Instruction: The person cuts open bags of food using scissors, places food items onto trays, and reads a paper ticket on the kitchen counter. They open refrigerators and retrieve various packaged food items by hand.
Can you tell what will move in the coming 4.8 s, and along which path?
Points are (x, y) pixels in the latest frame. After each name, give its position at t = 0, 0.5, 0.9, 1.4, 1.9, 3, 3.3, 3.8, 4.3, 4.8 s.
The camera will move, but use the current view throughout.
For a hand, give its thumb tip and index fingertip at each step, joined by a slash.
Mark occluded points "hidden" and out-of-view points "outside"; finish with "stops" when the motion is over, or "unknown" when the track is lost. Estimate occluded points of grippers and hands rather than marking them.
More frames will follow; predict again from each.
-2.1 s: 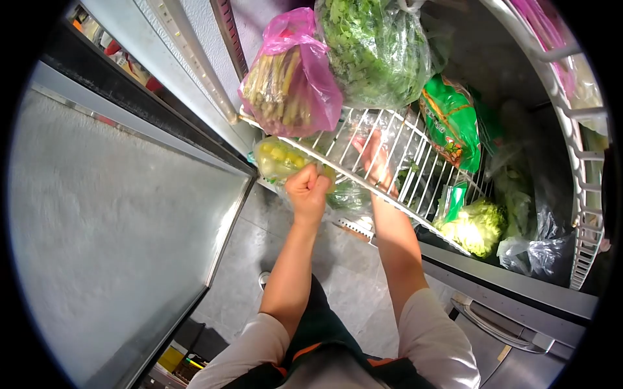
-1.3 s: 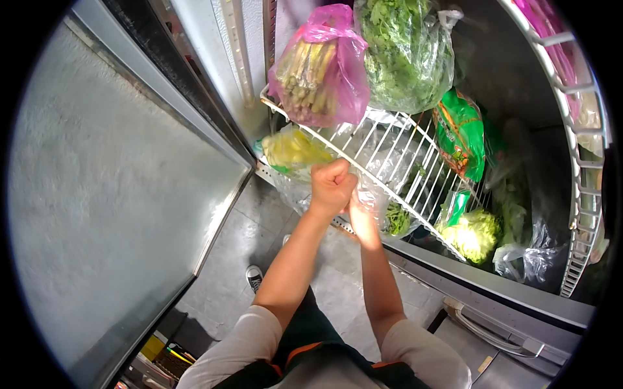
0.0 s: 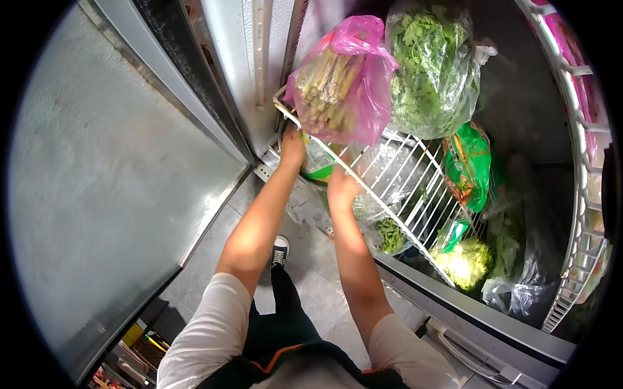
glass refrigerator door: (112, 175) (112, 175) (112, 175) (112, 175) (112, 175) (112, 175) (112, 175) (112, 175) (112, 175) (94, 144)
left hand: (298, 129)/(296, 123) (306, 145)/(297, 128) (297, 137)/(284, 124) (286, 125)/(283, 115) (279, 126)/(279, 119) (310, 151)/(299, 123) (310, 153)/(308, 126) (312, 163)/(316, 132) (263, 238)/(250, 205) (142, 334)/(138, 328)
right hand: (341, 155)/(346, 160) (313, 135)/(320, 134) (344, 150)/(372, 139) (345, 138)/(354, 132) (404, 147)/(405, 138) (339, 161)/(358, 156) (365, 155)/(371, 152) (349, 159)/(357, 155) (353, 190)/(378, 189) (316, 218)/(330, 198)

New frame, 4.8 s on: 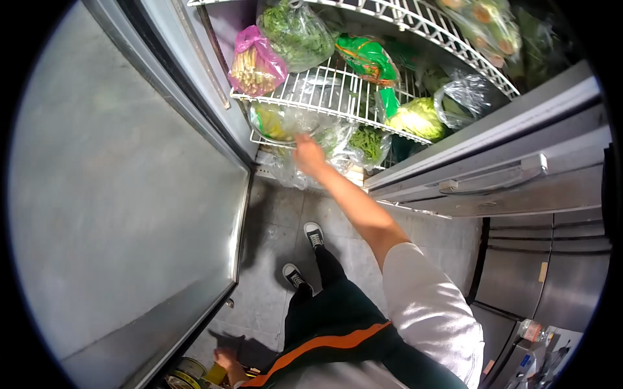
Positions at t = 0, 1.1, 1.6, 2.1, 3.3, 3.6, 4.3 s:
glass refrigerator door: (127, 194) outside (474, 136) outside stops
left hand: (217, 346)/(213, 345) (381, 350)/(371, 343) (422, 153)/(406, 156) (443, 195)/(439, 193) outside outside outside
right hand: (295, 151)/(297, 135) (448, 280)/(448, 268) (429, 361)/(429, 359) (385, 383)/(384, 380) outside outside outside

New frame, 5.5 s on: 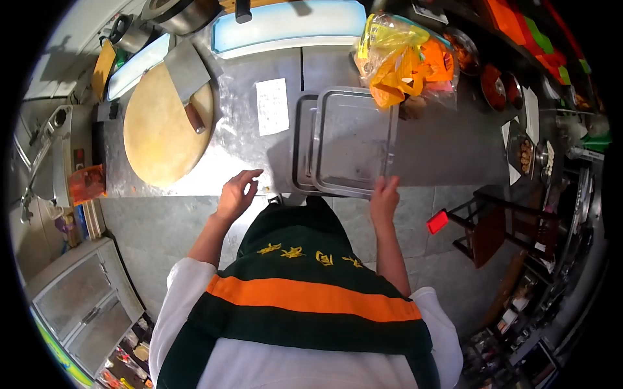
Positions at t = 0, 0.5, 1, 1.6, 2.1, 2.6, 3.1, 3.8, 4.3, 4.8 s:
rectangular steel tray: (354, 142) (444, 142) hidden hidden hidden (439, 135) stops
red-orange packet of marinated meat: (88, 184) (88, 184) (88, 184) (94, 173) (95, 163) (364, 206) (475, 175) (474, 151) stops
left hand: (254, 184)/(260, 175) (196, 203)/(194, 194) (97, 189)/(93, 198) (105, 177)/(105, 177) (112, 179)/(109, 177) (327, 247)/(336, 215) (461, 192)/(456, 180) (466, 171)/(461, 164) (464, 153)/(461, 151) (462, 149)/(460, 148)
right hand: (381, 182)/(391, 179) (451, 175)/(447, 174) (276, 133)/(290, 116) (121, 155)/(113, 148) (108, 161)/(106, 144) (360, 247)/(377, 191) (467, 192)/(466, 181) (474, 153)/(469, 152) (472, 149)/(470, 149) (475, 149)/(469, 146)

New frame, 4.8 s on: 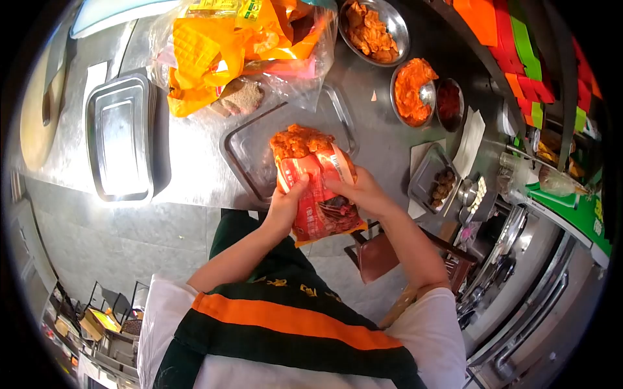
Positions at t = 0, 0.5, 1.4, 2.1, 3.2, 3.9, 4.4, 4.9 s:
red-orange packet of marinated meat: (317, 190) (316, 186) (311, 209) (291, 236) (261, 198) (254, 197) (205, 232) (195, 219)
left hand: (306, 176)/(308, 171) (311, 176)/(310, 167) (303, 209)/(303, 207) (280, 248)/(275, 236) (261, 190)/(249, 185) (234, 198)/(239, 176) (180, 241)/(185, 218) (162, 232)/(165, 222)
right hand: (328, 181)/(327, 172) (324, 164)/(324, 163) (321, 203)/(321, 195) (303, 244)/(307, 234) (284, 199)/(269, 198) (280, 224)/(272, 208) (251, 252)/(243, 241) (234, 220)/(230, 214)

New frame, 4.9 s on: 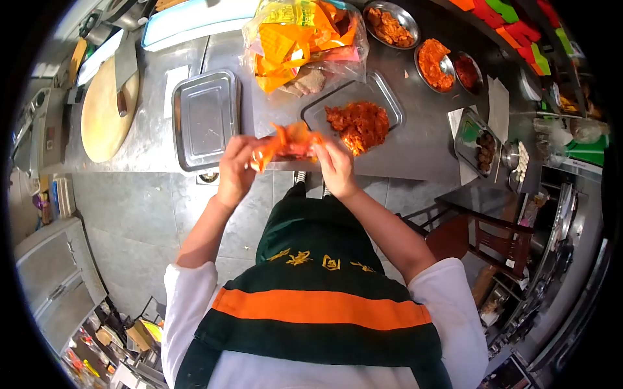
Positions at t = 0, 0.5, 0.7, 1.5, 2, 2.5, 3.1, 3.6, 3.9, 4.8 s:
red-orange packet of marinated meat: (287, 145) (290, 161) (294, 163) (220, 207) (99, 275) (70, 273) (44, 244) (30, 208) (24, 193) (24, 190)
left hand: (255, 160)/(263, 143) (255, 171)/(254, 159) (258, 174)/(259, 166) (196, 231)/(191, 227) (105, 297)/(97, 297) (73, 284)/(69, 282) (46, 251)/(45, 251) (32, 219)/(31, 219) (19, 196)/(19, 195) unknown
right hand: (318, 145)/(315, 143) (337, 171)/(336, 162) (340, 159)/(336, 163) (251, 181)/(241, 178) (103, 253)/(98, 253) (67, 258)/(65, 263) (42, 234)/(40, 237) (28, 201)/(27, 202) (23, 190)/(23, 190) (24, 188)/(24, 188)

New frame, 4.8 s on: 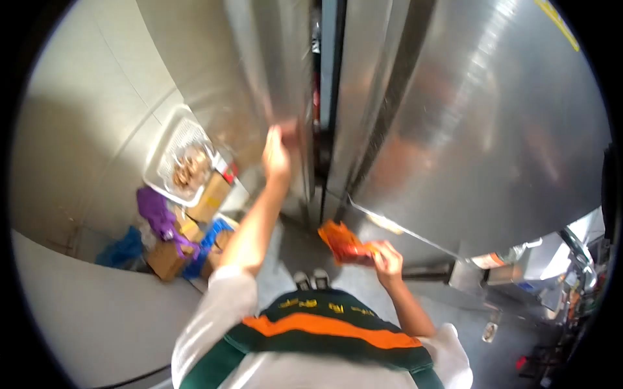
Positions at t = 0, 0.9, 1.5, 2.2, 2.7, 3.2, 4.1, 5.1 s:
red-orange packet of marinated meat: (348, 245) (197, 104) (217, 83) hidden hidden hidden hidden hidden
stainless steel freezer door: (248, 88) (127, 161) (134, 144) (274, 90) hidden hidden hidden hidden
left hand: (274, 127)/(290, 127) (103, 232)/(104, 229) (115, 204)/(117, 202) (273, 136)/(271, 123) (422, 287)/(419, 284) (529, 343)/(529, 343) (559, 313)/(560, 312) (561, 308)/(562, 304)
right hand: (375, 249)/(372, 244) (211, 86)/(211, 84) (227, 97)/(218, 84) (419, 359)/(435, 351) outside outside (565, 310)/(566, 307) (564, 308)/(567, 305)

